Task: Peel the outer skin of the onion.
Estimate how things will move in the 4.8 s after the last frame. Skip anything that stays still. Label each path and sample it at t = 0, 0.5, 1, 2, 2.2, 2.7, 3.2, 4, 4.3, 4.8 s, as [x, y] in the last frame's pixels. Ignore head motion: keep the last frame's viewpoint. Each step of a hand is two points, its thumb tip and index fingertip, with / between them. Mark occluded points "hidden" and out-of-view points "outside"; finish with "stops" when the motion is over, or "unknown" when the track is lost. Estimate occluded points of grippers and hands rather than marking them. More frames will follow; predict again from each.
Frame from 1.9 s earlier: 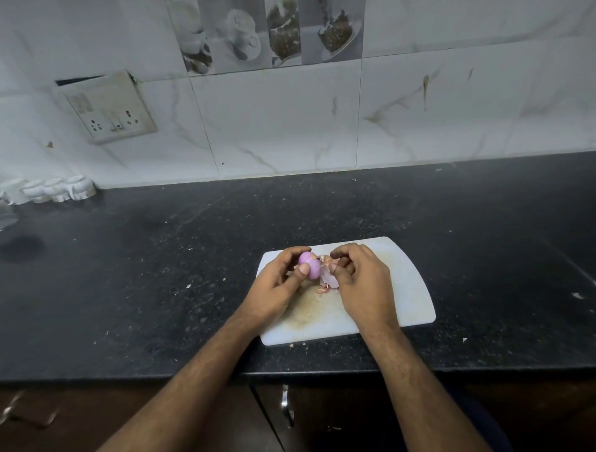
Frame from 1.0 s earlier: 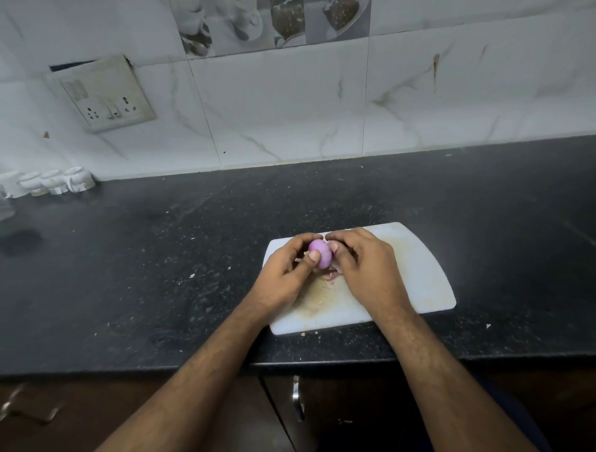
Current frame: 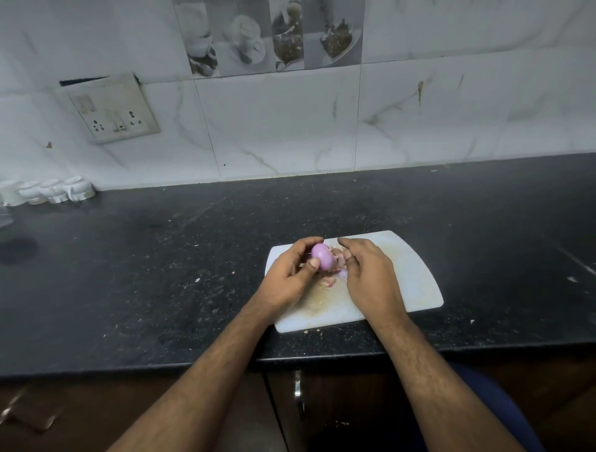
small purple onion: [322, 256] [323, 259] [319, 255] [311, 255] [314, 258] [316, 260] [314, 259] stops
left hand: [319, 259]/[320, 241] [331, 277]/[323, 248] [321, 265]/[314, 247] [323, 266]/[311, 238] [322, 274]/[311, 252] [330, 275]/[314, 256] [332, 278]/[311, 257] [321, 271]/[313, 255] [316, 256]/[313, 245] [319, 262]/[320, 249]
right hand: [350, 253]/[341, 236] [333, 252]/[332, 251] [336, 251]/[334, 256] [325, 253]/[323, 247] [330, 250]/[327, 247] [333, 249]/[330, 254] [333, 251]/[330, 254] [333, 245]/[328, 257] [335, 244]/[328, 254] [322, 249]/[320, 246]

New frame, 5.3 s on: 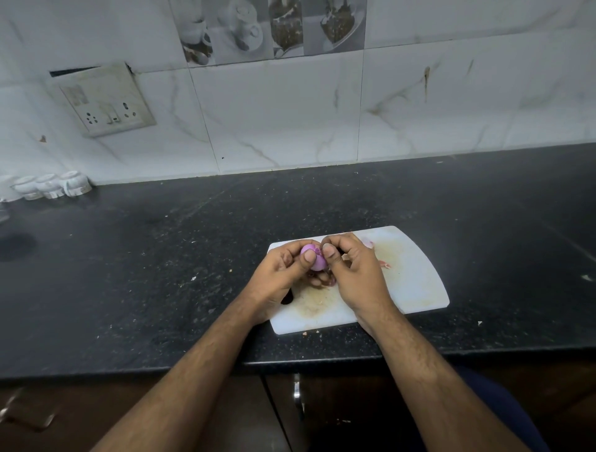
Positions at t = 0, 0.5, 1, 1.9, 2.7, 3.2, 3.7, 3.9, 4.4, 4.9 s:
left hand: [313, 251]/[326, 252] [315, 258]/[320, 248] [319, 263]/[320, 238] [307, 243]/[322, 252] [314, 247]/[323, 249] [311, 245]/[321, 251] [308, 242]/[320, 259] [309, 243]/[322, 258] [314, 252]/[324, 259] [317, 264]/[318, 248]
right hand: [323, 243]/[317, 249] [343, 250]/[330, 241] [329, 253]/[323, 250] [324, 260]/[325, 262] [326, 262]/[331, 267] [326, 259]/[333, 261] [320, 255]/[322, 252] [320, 257]/[322, 257] [334, 251]/[330, 254] [339, 241]/[336, 252]

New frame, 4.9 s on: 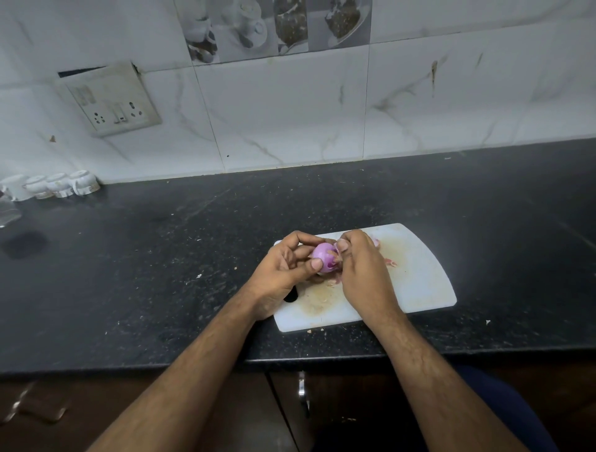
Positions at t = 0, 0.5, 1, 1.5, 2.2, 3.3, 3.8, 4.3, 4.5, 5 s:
left hand: [322, 262]/[323, 246] [322, 262]/[320, 242] [321, 260]/[322, 241] [323, 261]/[322, 242] [326, 273]/[331, 245] [325, 268]/[324, 241] [322, 271]/[325, 245] [319, 272]/[328, 248] [319, 269]/[326, 245] [317, 278]/[311, 250]
right hand: [344, 239]/[340, 250] [346, 241]/[342, 232] [337, 255]/[336, 257] [339, 253]/[336, 249] [344, 252]/[343, 248] [334, 254]/[333, 254] [334, 258]/[332, 257] [329, 261]/[333, 261] [332, 251]/[333, 251] [351, 243]/[351, 246]

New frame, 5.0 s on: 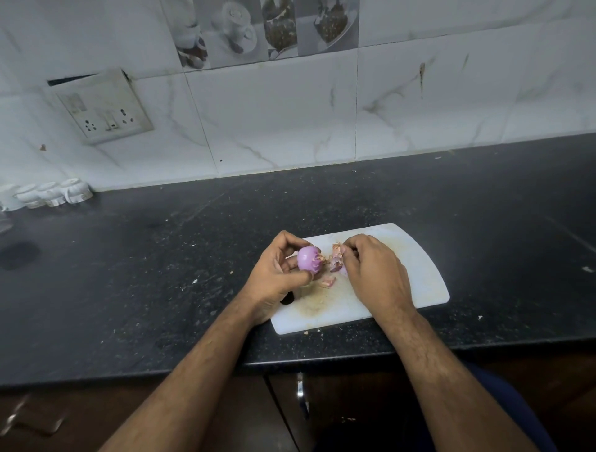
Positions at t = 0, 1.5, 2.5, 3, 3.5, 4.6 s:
left hand: [312, 279]/[306, 251] [318, 275]/[302, 249] [319, 274]/[306, 253] [317, 278]/[310, 240] [322, 276]/[316, 253] [305, 240]/[319, 245]
right hand: [345, 244]/[346, 246] [347, 243]/[341, 247] [320, 254]/[321, 253] [322, 253]/[324, 251] [333, 247]/[330, 255] [337, 253]/[334, 239]

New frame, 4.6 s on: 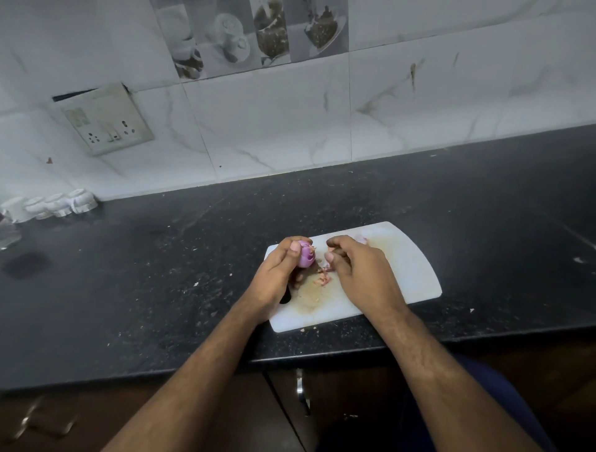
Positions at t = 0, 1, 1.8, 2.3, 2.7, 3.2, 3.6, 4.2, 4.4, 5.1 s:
small purple onion: [304, 254] [304, 254] [296, 254] [318, 260] [316, 256] [313, 258] [313, 254] [309, 263] stops
left hand: [299, 241]/[313, 246] [307, 250]/[311, 253] [305, 257]/[296, 243] [329, 275]/[310, 235] [323, 266]/[311, 242] [325, 271]/[311, 249] [312, 257]/[313, 239] [299, 261]/[313, 245] [297, 260]/[308, 244] [308, 252]/[310, 241]
right hand: [331, 252]/[328, 239] [314, 254]/[323, 264] [348, 233]/[346, 240] [328, 248]/[328, 250] [326, 247]/[326, 252] [325, 253]/[327, 256] [329, 245]/[329, 249] [331, 242]/[324, 249] [345, 258]/[331, 242] [313, 255]/[316, 260]

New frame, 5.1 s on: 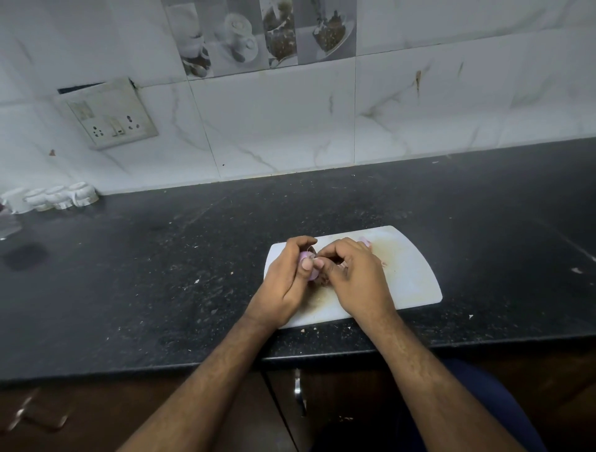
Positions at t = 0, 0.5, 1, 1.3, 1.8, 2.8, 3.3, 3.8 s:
left hand: [311, 253]/[314, 243] [328, 272]/[309, 255] [335, 283]/[304, 239] [329, 278]/[303, 233] [319, 278]/[305, 238] [328, 275]/[305, 235] [322, 270]/[303, 234] [325, 270]/[299, 236]
right hand: [316, 257]/[318, 261] [321, 255]/[317, 268] [326, 252]/[329, 250] [310, 265]/[306, 253] [326, 267]/[319, 269] [324, 253]/[320, 242] [307, 260]/[311, 263] [332, 253]/[324, 254]

